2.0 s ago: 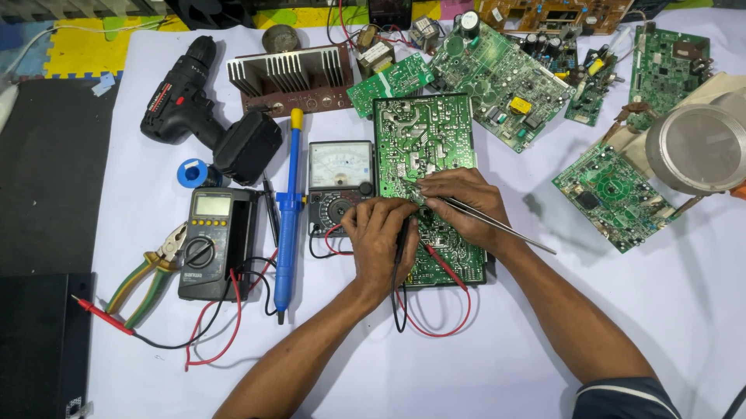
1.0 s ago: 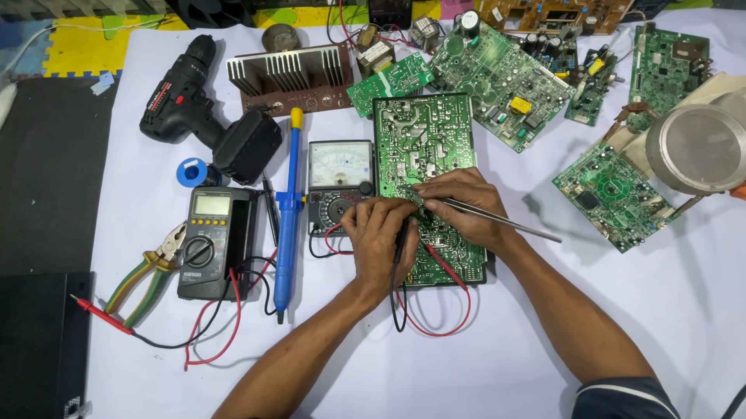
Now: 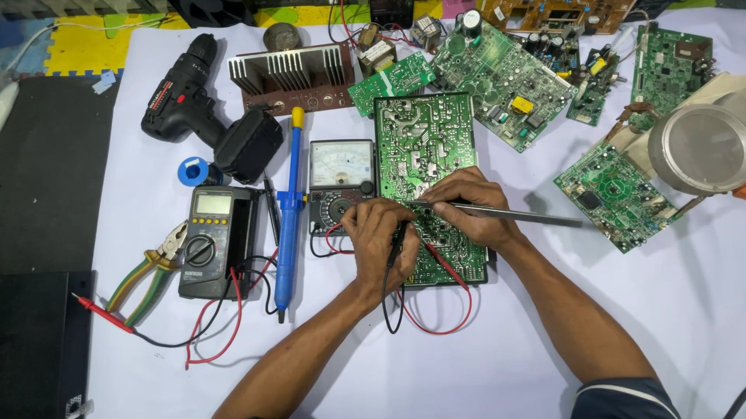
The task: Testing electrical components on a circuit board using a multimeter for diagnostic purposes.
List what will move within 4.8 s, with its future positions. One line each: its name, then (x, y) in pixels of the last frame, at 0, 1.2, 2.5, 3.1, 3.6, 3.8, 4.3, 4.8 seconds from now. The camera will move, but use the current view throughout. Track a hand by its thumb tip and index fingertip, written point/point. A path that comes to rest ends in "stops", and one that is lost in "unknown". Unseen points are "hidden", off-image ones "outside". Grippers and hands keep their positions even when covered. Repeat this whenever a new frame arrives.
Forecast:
long metal tweezers: (497, 213) (497, 208) (484, 209) (482, 210) (481, 212) (486, 210) (478, 193) (477, 206)
black multimeter probe: (397, 240) (386, 234) (379, 220) stops
left hand: (408, 222)/(415, 221) (400, 213)/(402, 211) (392, 204)/(388, 196) (395, 201)/(392, 193) stops
right hand: (432, 203)/(430, 204) (434, 200)/(434, 201) (426, 195)/(424, 186) (427, 192)/(424, 183) (429, 193)/(425, 185) (428, 194)/(425, 187) (421, 177)/(412, 168) (419, 192)/(411, 180)

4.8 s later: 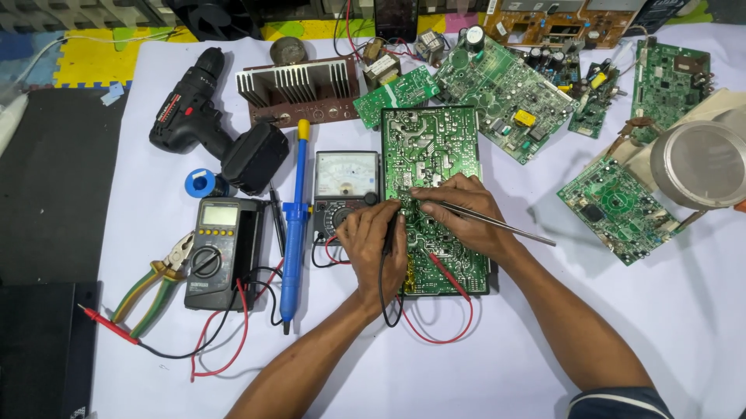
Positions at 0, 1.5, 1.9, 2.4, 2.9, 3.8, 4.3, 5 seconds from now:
long metal tweezers: (481, 218) (496, 223) (487, 228) (511, 213) (521, 210) (523, 234) (511, 232) (506, 227)
black multimeter probe: (389, 234) (374, 242) (372, 238) (378, 234) (380, 237) stops
left hand: (401, 215)/(401, 203) (389, 223)/(392, 224) (384, 219)/(387, 219) (389, 215)/(393, 214) (394, 218)/(396, 218) (395, 220)/(398, 219) stops
right hand: (424, 204)/(416, 192) (437, 212)/(431, 209) (428, 213)/(423, 208) (476, 175)/(472, 167) (471, 177)/(470, 176) (486, 188)/(482, 193) (483, 184)/(480, 185) (438, 218)/(440, 214)

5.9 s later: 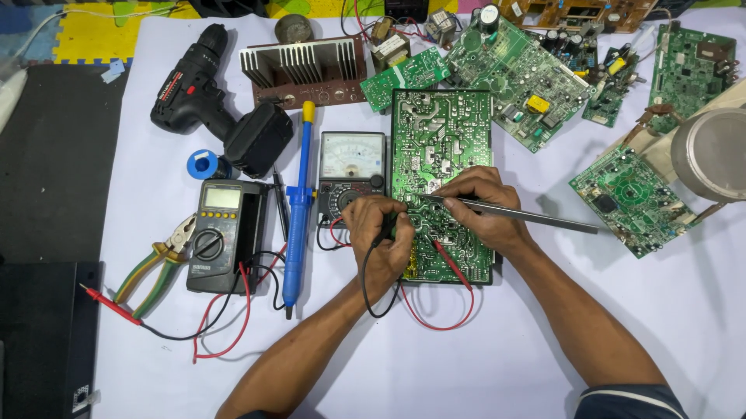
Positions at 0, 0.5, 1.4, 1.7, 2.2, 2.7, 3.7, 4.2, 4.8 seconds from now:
long metal tweezers: (507, 212) (509, 214) (526, 217) (526, 219) (527, 218) (527, 226) (541, 221) (535, 217) (537, 214)
black multimeter probe: (385, 228) (384, 225) (386, 228) (388, 227) (388, 227) (388, 229) (393, 233) (398, 235) (402, 235)
left hand: (402, 211)/(403, 214) (399, 208)/(401, 209) (402, 209)/(405, 212) (403, 207)/(405, 209) (403, 208)/(406, 210) (404, 209)/(405, 213) (415, 215)/(418, 220) (421, 219)/(421, 224) (430, 221)/(429, 223)
right hand: (443, 200)/(445, 196) (444, 200)/(447, 199) (462, 194)/(465, 202) (465, 189)/(466, 195) (466, 188)/(467, 195) (469, 188)/(470, 194) (471, 197)/(473, 208) (465, 200)/(469, 207) (464, 213)/(469, 206)

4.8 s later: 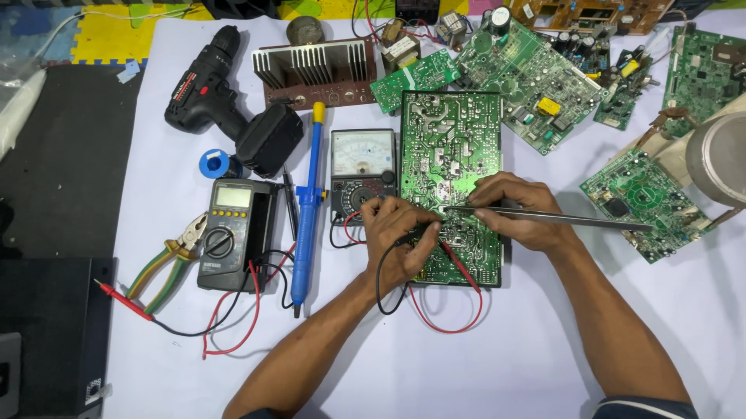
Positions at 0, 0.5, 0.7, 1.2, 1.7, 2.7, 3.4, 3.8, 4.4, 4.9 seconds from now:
long metal tweezers: (548, 216) (555, 211) (561, 214) (563, 212) (563, 209) (557, 208) stops
left hand: (440, 222)/(439, 224) (435, 226)/(435, 231) (436, 221)/(437, 224) (432, 228)/(431, 237) (432, 231)/(429, 240) (428, 230)/(426, 239) (439, 240)/(432, 244) (438, 241)/(431, 245) (437, 235)/(433, 240) (446, 241)/(435, 246)
right hand: (474, 214)/(478, 208) (477, 213)/(483, 210) (479, 220)/(483, 216) (482, 221)/(488, 220) (484, 223)/(490, 223) (477, 219)/(483, 219) (482, 226)/(489, 229) stops

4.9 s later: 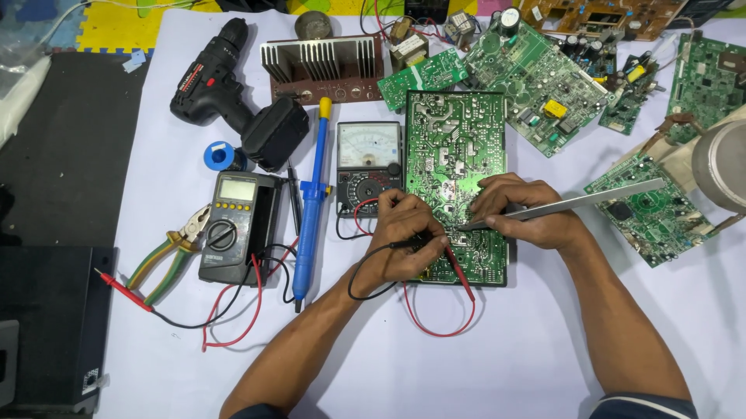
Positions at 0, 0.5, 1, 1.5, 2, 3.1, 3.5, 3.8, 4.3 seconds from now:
long metal tweezers: (561, 206) (559, 204) (558, 207) (556, 206) (554, 209) (568, 207) (571, 208) (577, 207) (578, 207)
left hand: (449, 238)/(438, 242) (455, 234)/(444, 235) (453, 231)/(448, 226) (447, 221)/(444, 218) (444, 219)/(442, 219) (442, 217)/(440, 217) (440, 214)/(439, 213) (441, 216)/(439, 217) (441, 217)/(438, 219)
right hand: (482, 221)/(490, 224) (482, 218)/(490, 220) (478, 205)/(485, 206) (478, 203)/(483, 198) (477, 200)/(481, 195) (485, 200)/(492, 201) (489, 191)/(496, 194) (490, 190)/(496, 195) (491, 195)/(496, 200)

